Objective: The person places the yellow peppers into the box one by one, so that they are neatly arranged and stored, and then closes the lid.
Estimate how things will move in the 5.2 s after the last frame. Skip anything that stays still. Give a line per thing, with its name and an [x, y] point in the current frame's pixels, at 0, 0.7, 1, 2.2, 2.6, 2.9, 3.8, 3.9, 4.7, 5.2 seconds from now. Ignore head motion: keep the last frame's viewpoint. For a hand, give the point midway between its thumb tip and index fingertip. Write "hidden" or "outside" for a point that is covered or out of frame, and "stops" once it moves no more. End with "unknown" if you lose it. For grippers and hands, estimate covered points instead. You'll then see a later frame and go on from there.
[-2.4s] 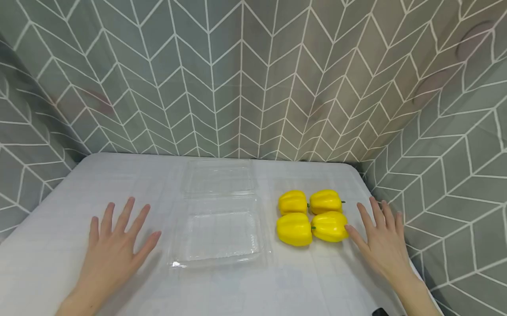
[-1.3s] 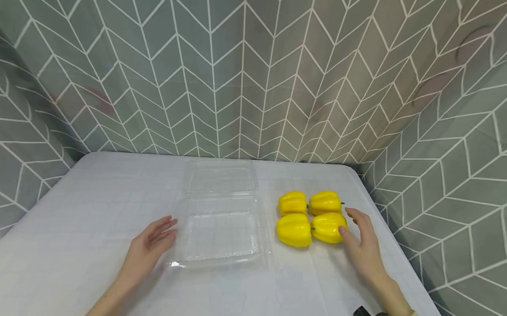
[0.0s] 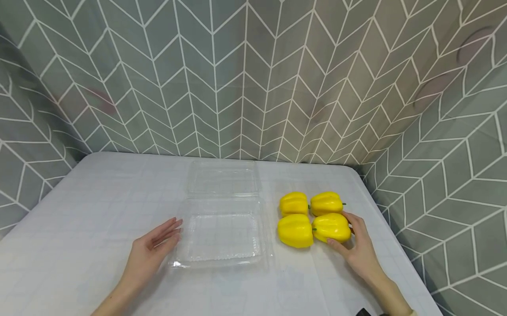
yellow bell pepper: [332, 228] [333, 228] [333, 228] [339, 224] [341, 223] [341, 222] [330, 217] [328, 216] [311, 208] [299, 206]
right hand: [335, 229] [335, 228] [337, 227] [344, 225] [346, 224] [347, 224] [335, 217] [333, 217] [315, 207] [303, 206]

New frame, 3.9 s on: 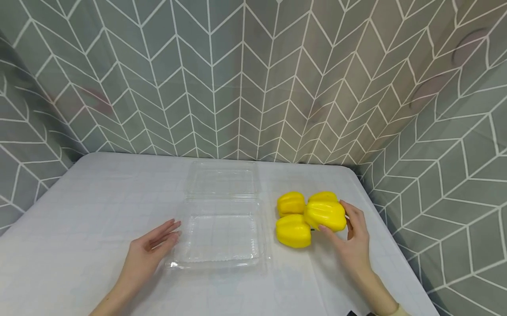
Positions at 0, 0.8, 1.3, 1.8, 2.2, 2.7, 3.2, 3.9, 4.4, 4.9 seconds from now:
yellow bell pepper: [326, 216] [309, 208] [297, 207] [283, 205] [274, 205] [260, 207] [250, 210] [241, 216] [241, 218] [242, 220]
right hand: [330, 217] [313, 207] [300, 206] [286, 204] [275, 205] [261, 205] [250, 207] [242, 216] stops

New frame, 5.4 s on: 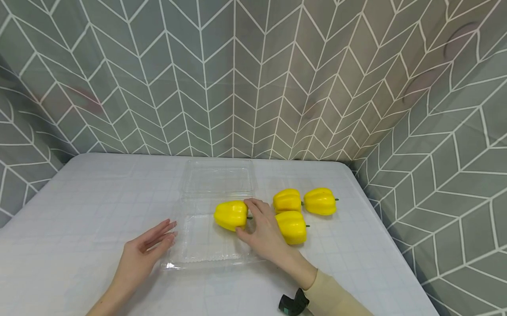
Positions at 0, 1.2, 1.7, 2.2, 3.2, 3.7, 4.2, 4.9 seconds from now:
right hand: [238, 217] [241, 215] [241, 216] [240, 215] [243, 215] [251, 216] [262, 218] [281, 221]

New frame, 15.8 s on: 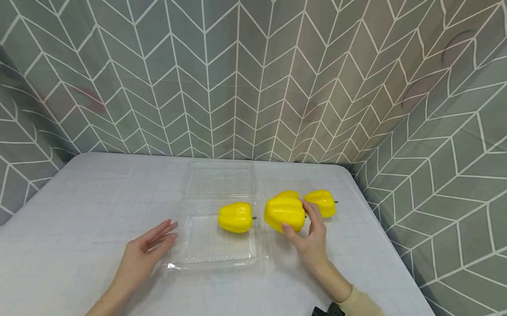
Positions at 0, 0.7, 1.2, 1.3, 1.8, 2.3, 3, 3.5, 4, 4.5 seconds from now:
yellow bell pepper: [284, 214] [278, 213] [271, 211] [270, 211] [265, 210] [259, 208] [253, 209] [246, 209] [243, 208] [240, 207]
right hand: [289, 214] [282, 212] [274, 210] [272, 210] [267, 210] [262, 207] [255, 208] [248, 208] [244, 207] [241, 207]

